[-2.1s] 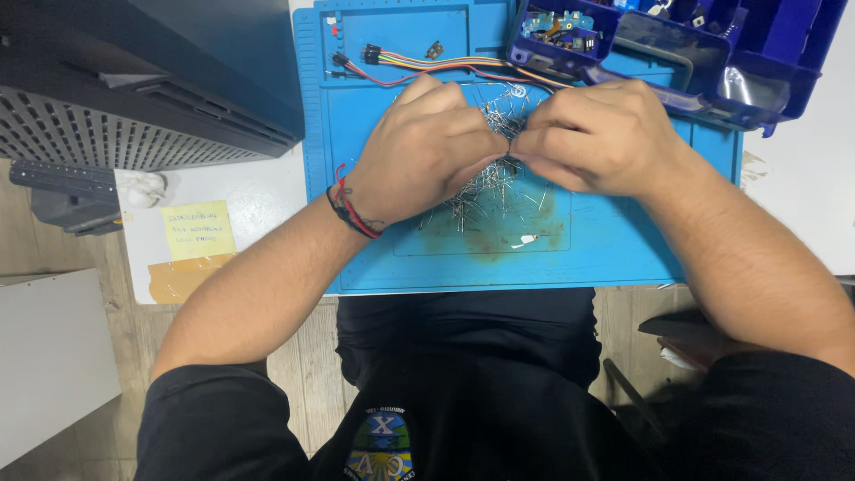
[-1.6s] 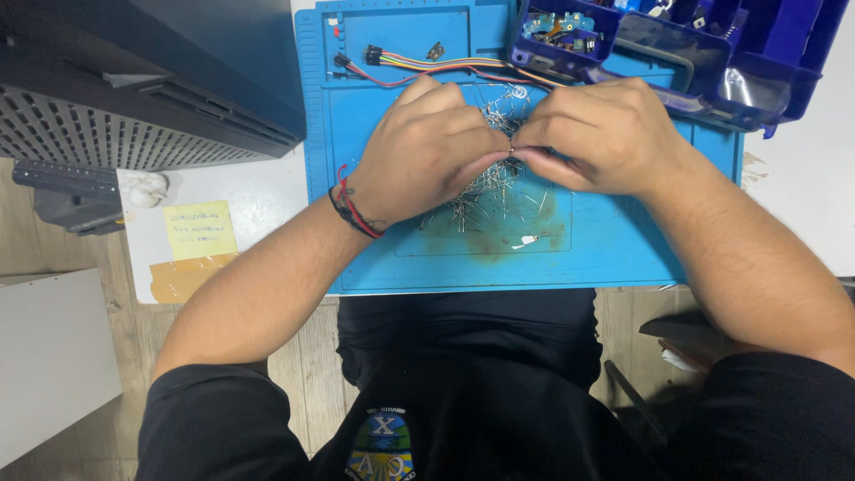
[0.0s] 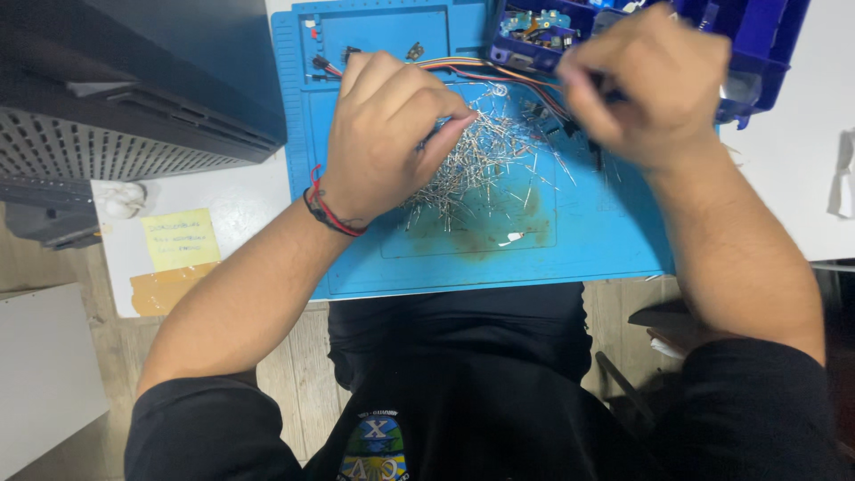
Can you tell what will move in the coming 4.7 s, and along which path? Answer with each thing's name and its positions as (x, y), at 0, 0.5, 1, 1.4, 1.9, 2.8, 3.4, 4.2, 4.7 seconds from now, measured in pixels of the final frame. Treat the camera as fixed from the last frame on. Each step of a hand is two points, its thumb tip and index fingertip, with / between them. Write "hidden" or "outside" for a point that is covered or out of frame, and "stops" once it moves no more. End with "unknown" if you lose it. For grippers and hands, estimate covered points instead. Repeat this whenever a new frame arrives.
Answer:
small resistor with wire leads: hidden hidden hidden hidden hidden (448, 126) (481, 118) stops
left hand: (475, 111)/(459, 118) (483, 124)/(471, 129) (463, 138)/(469, 114) (466, 135)/(457, 140) (451, 136)/(469, 105) (424, 118)/(443, 121) (476, 121)/(471, 119) stops

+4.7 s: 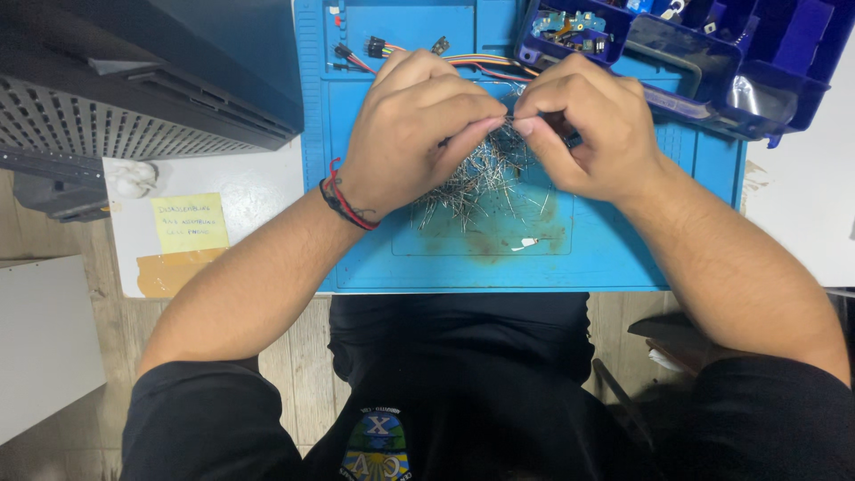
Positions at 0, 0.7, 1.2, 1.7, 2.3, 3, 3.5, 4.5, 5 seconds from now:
left hand: (500, 119)/(499, 120) (498, 107)/(493, 111) (497, 99)/(493, 103) (502, 106)/(504, 106) (507, 114)/(505, 119) (510, 125)/(500, 130) (509, 127)/(504, 128) (512, 126)/(497, 129) (506, 119)/(498, 130)
right hand: (520, 111)/(525, 112) (535, 93)/(537, 102) outside unknown

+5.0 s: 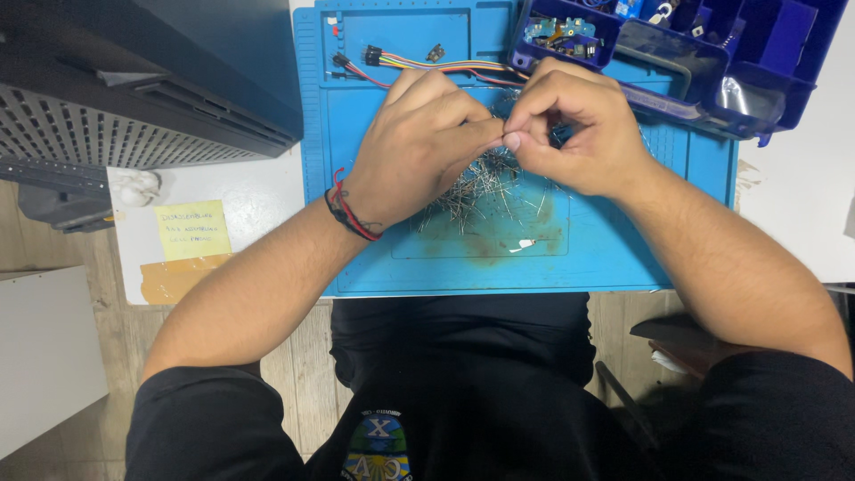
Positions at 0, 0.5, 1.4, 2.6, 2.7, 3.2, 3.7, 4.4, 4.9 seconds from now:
left hand: (498, 125)/(490, 137) (506, 132)/(494, 134) (506, 135)/(494, 135) (507, 140)/(490, 138) (507, 140)/(491, 139) (505, 137)/(486, 139) (502, 135)/(490, 135) (498, 119)/(497, 123) (500, 125)/(494, 126)
right hand: (502, 134)/(511, 130) (503, 133)/(509, 130) (502, 137)/(507, 132) (496, 139)/(503, 134) (496, 139)/(504, 134) (495, 136)/(501, 136) (492, 140)/(507, 134) (508, 130)/(523, 129) (512, 126)/(529, 127)

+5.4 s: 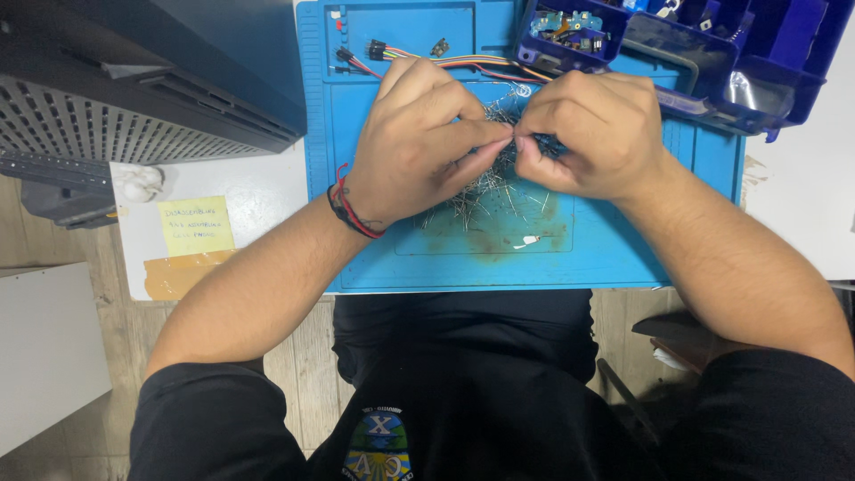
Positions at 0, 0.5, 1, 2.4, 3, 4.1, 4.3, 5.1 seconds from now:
left hand: (508, 133)/(502, 133) (511, 134)/(509, 133) (507, 131)/(504, 137) (506, 137)/(503, 140) (504, 135)/(503, 133) (507, 125)/(495, 122) (506, 126)/(497, 121) (507, 121)/(500, 115)

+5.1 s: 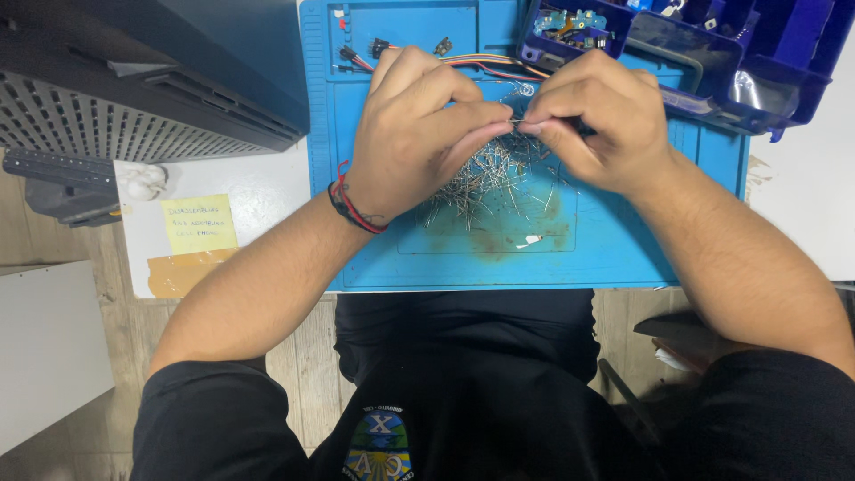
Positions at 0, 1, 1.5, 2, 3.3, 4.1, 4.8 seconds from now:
left hand: (511, 119)/(504, 113) (505, 107)/(499, 115) (511, 115)/(505, 117) (508, 129)/(507, 117) (478, 145)/(507, 142) (500, 119)/(500, 125) (511, 135)/(510, 124)

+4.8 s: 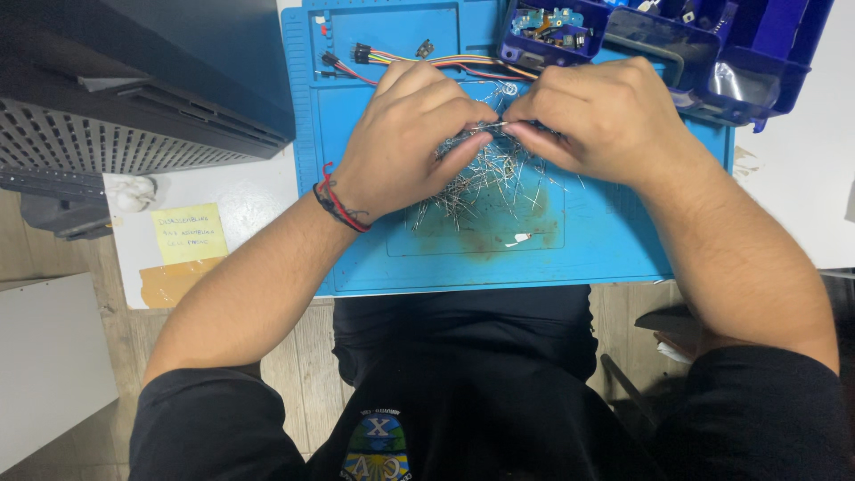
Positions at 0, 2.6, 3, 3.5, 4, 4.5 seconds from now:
left hand: (492, 135)/(491, 123) (486, 164)/(484, 122) (481, 138)/(470, 143) (488, 125)/(481, 130) (486, 118)/(484, 108) (496, 135)/(488, 118)
right hand: (505, 116)/(518, 115) outside/(745, 22) (583, 49)/(596, 55) (510, 130)/(523, 106) (511, 108)/(526, 115) (513, 115)/(524, 120)

